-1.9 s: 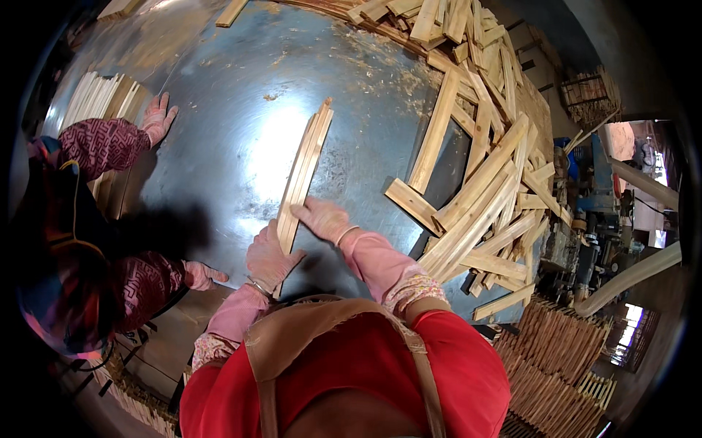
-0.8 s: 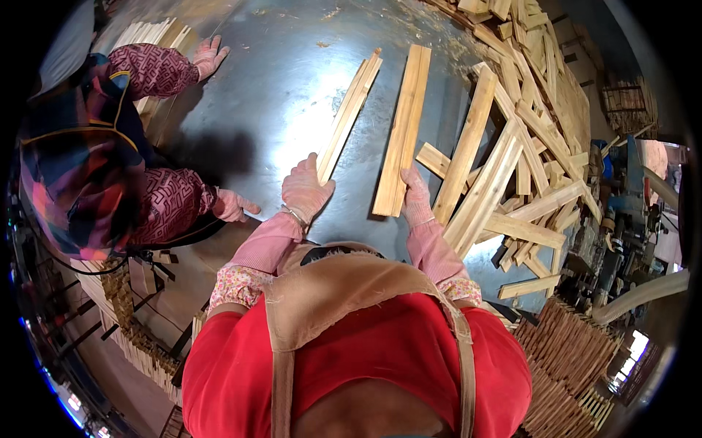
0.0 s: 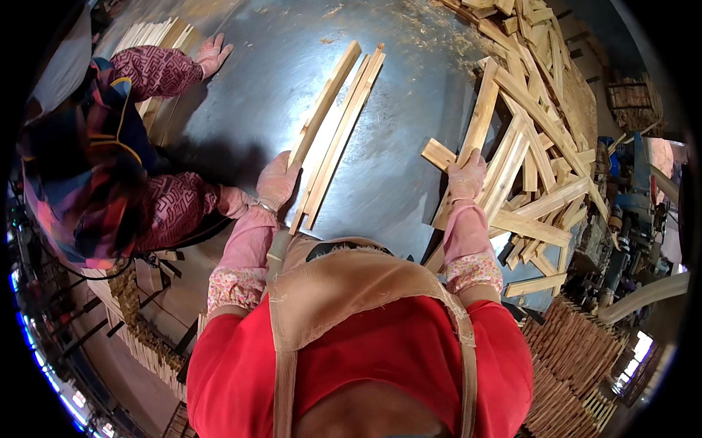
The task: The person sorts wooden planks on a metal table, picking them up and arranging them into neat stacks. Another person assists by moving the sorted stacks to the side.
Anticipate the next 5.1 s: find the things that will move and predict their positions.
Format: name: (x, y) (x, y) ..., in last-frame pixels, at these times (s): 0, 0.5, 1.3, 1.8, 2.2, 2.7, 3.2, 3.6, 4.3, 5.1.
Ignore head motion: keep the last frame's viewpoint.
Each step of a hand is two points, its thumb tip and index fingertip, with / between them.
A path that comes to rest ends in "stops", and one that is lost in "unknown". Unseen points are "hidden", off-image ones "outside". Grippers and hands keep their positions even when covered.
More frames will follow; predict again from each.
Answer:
bundle of wooden planks: (340, 134) (340, 134) (340, 134) (340, 123) (319, 112) (290, 99) stops
wooden plank: (321, 112) (324, 117) (333, 79) hidden hidden hidden hidden hidden hidden hidden
wooden plank: (475, 131) (346, 141) (373, 114) (368, 141) (308, 79) (242, 81) (242, 81) (242, 81) (242, 81) hidden
wooden plank: hidden hidden hidden hidden (406, 69) (415, 73) (415, 82) (415, 81) (407, 77) (391, 61)
left hand: (299, 161)/(293, 156) (316, 171)/(308, 161) (310, 144)/(306, 142) (328, 202)/(299, 171) (314, 174)/(318, 157) (256, 144)/(289, 144) (308, 149)/(299, 123) (325, 127)/(314, 107) stops
right hand: (451, 164)/(475, 150) (335, 167)/(349, 149) (355, 130)/(363, 124) (355, 153)/(354, 154) (349, 86)/(344, 76) (352, 63)/(361, 39) (423, 101)/(436, 74) (423, 101)/(436, 74) (421, 97)/(433, 71) (404, 80)/(416, 57)

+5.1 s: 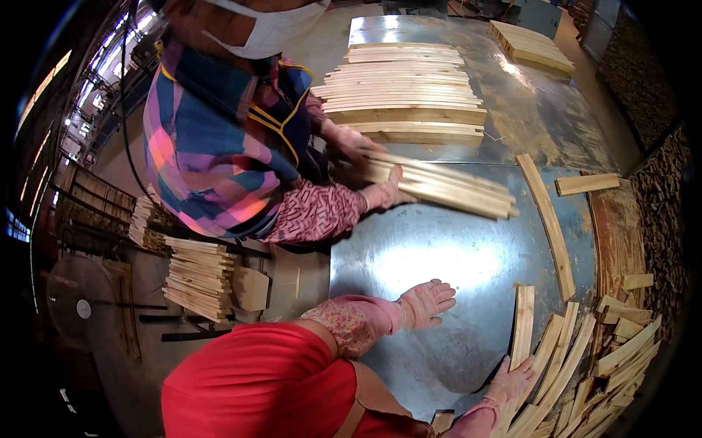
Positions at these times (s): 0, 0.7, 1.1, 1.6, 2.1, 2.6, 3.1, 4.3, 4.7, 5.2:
wooden plank: (522, 334) (504, 279) (500, 252) (496, 252) (491, 252) hidden hidden hidden hidden hidden
wooden plank: (548, 224) (548, 224) (554, 203) (522, 255) (508, 251) (479, 294) (473, 312) (431, 211) (420, 195) (420, 195)
wooden plank: hidden (584, 293) (584, 293) (586, 260) (584, 259) (491, 302) (485, 317) (485, 355) (483, 339) (470, 323)
left hand: (436, 318)/(448, 298) (480, 324)/(479, 305) (481, 294)/(482, 284) (492, 285)/(492, 286) (482, 269)/(479, 284) (456, 308)/(456, 319) (443, 335)/(449, 330) (433, 230)/(433, 208) (424, 318)/(438, 286) (402, 330)/(413, 313)
right hand: (507, 358)/(534, 355) (533, 267)/(542, 269) (544, 261)/(550, 266) (573, 324)/(591, 322) (570, 321)/(576, 324) (441, 337)/(449, 330) (432, 351)/(442, 343) (426, 391)/(446, 385) (408, 358)/(418, 363) outside

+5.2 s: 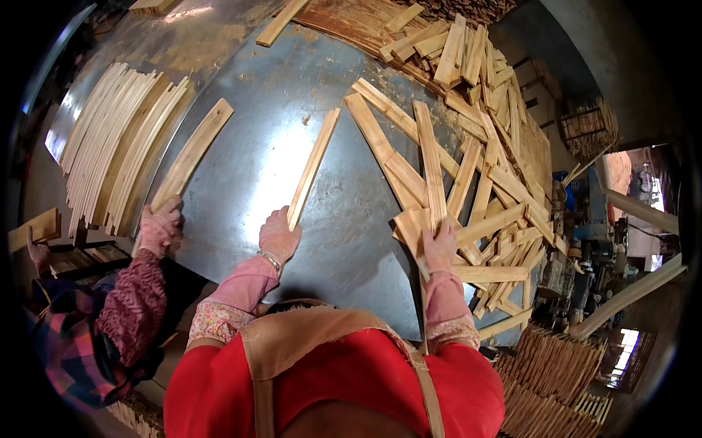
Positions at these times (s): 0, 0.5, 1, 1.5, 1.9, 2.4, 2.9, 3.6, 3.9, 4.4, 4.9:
wooden plank: (313, 166) (320, 166) (312, 162) (278, 159) (278, 155) (273, 171) (275, 156) (272, 151) (278, 151) (265, 161) (187, 145)
wooden plank: (430, 164) (423, 157) (320, 129) (300, 151) (298, 152) (286, 143) (298, 155) (288, 149) (268, 150) (274, 151) (284, 148)
left hand: (296, 227)/(287, 212) (306, 220)/(300, 210) (301, 215)/(293, 199) (273, 217)/(263, 203) (273, 217)/(262, 201) (271, 216)/(259, 199) (273, 218)/(260, 203) (281, 208)/(282, 196) (281, 204)/(278, 203) (271, 215)/(268, 216) (213, 247)/(206, 235)
right hand: (423, 228)/(439, 217) (426, 202)/(439, 194) (364, 181)/(334, 172) (309, 197)/(310, 191) (310, 200)/(311, 185) (286, 214)/(306, 191) (312, 208)/(312, 200) (319, 194)/(291, 199) (302, 198)/(285, 201) (305, 200)/(296, 207) (297, 204)/(298, 198)

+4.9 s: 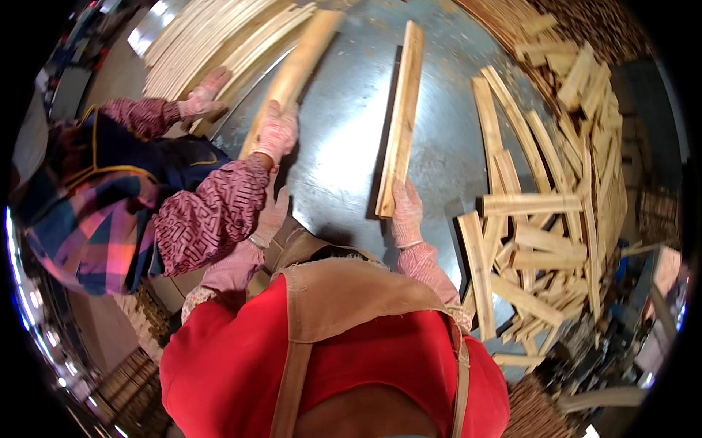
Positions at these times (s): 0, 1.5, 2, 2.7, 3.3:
wooden plank: (400, 118) (369, 143) stops
bundle of wooden planks: hidden (405, 194) (393, 196) (399, 178) (412, 167)
wooden plank: (478, 274) (483, 261) (483, 276) (420, 189) (434, 174)
wooden plank: hidden hidden hidden (526, 189) (440, 166)
left hand: (287, 193)/(284, 178) (410, 191)/(411, 207) (392, 198)/(390, 195) (403, 183)/(411, 188) (403, 162)/(422, 184)
right hand: (395, 183)/(395, 175) (467, 300)/(488, 286) (451, 288)/(471, 282) (480, 193)/(484, 173) (446, 146)/(442, 146)

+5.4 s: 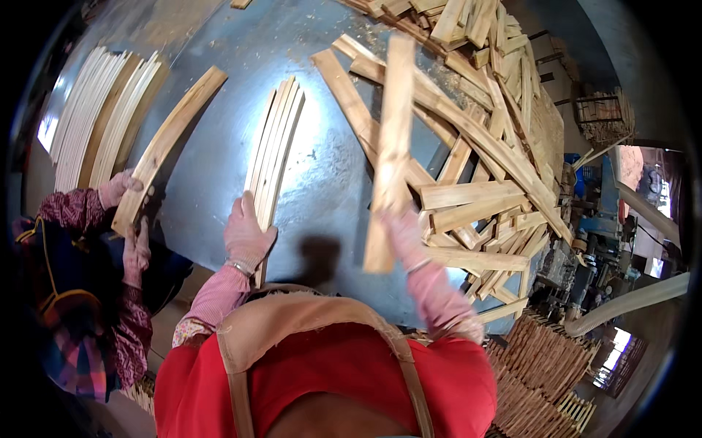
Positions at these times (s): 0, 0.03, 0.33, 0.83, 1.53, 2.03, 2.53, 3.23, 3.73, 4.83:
bundle of wooden planks: (269, 170) (271, 165) (266, 150) (263, 151) (237, 147) (237, 147) (237, 147) hidden hidden hidden
wooden plank: (391, 153) (410, 135) hidden hidden hidden hidden hidden hidden hidden hidden
pair of wooden planks: (450, 112) (450, 112) (435, 99) (418, 103) (254, 192) (254, 174) stops
wooden plank: hidden hidden hidden hidden (426, 177) (454, 184) (337, 192) (239, 192) (284, 182) hidden
wooden plank: hidden hidden hidden hidden hidden (413, 167) (408, 167) (332, 178) hidden hidden
left hand: (272, 227)/(249, 199) (273, 225)/(250, 197) (268, 214)/(243, 183) (265, 211)/(241, 184) (247, 189)/(239, 171) (212, 249)/(202, 231) (319, 211)/(322, 202) (238, 219)/(238, 204) (275, 218)/(278, 198) (398, 343)/(397, 327)
right hand: (379, 211)/(385, 204) (403, 181)/(408, 176) (468, 109)/(487, 92) (422, 129)/(428, 114) (252, 229)/(269, 210) (405, 210)/(433, 193) (409, 191)/(431, 172) (340, 147)/(342, 158) (282, 226)/(295, 210) (429, 351)/(430, 352)

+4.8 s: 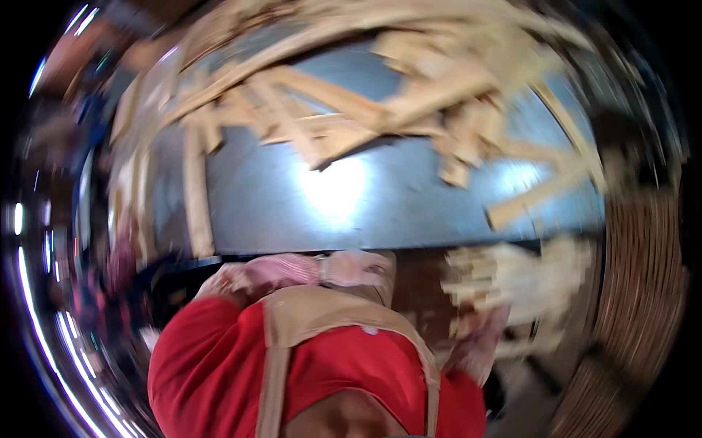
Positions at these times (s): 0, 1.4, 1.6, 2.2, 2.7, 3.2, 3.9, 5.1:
pair of wooden planks: (197, 186) (219, 182) (210, 190) (228, 199) (227, 184) (203, 190) (196, 197) (191, 198)
wooden plank: hidden (177, 129) (178, 146) (129, 201) (127, 219) (127, 219) hidden hidden
wooden plank: hidden (174, 110) (174, 110) (189, 111) (166, 141) (156, 207) hidden hidden
wooden plank: hidden (186, 123) (186, 123) (186, 123) (186, 123) (186, 123) (193, 143) hidden
left hand: (382, 283)/(388, 264) (215, 234)/(202, 222) (201, 228)/(188, 217) (133, 224)/(132, 220) (214, 225)/(203, 216) (199, 214)/(186, 216) (190, 216)/(176, 213) (193, 217)/(176, 212)
right hand: (514, 298)/(520, 299) (205, 136)/(211, 122) (194, 166)/(209, 158) (233, 108)/(221, 92) (211, 115)/(207, 99) (190, 188)/(205, 189) (213, 156)/(221, 148) (218, 184)/(220, 167)

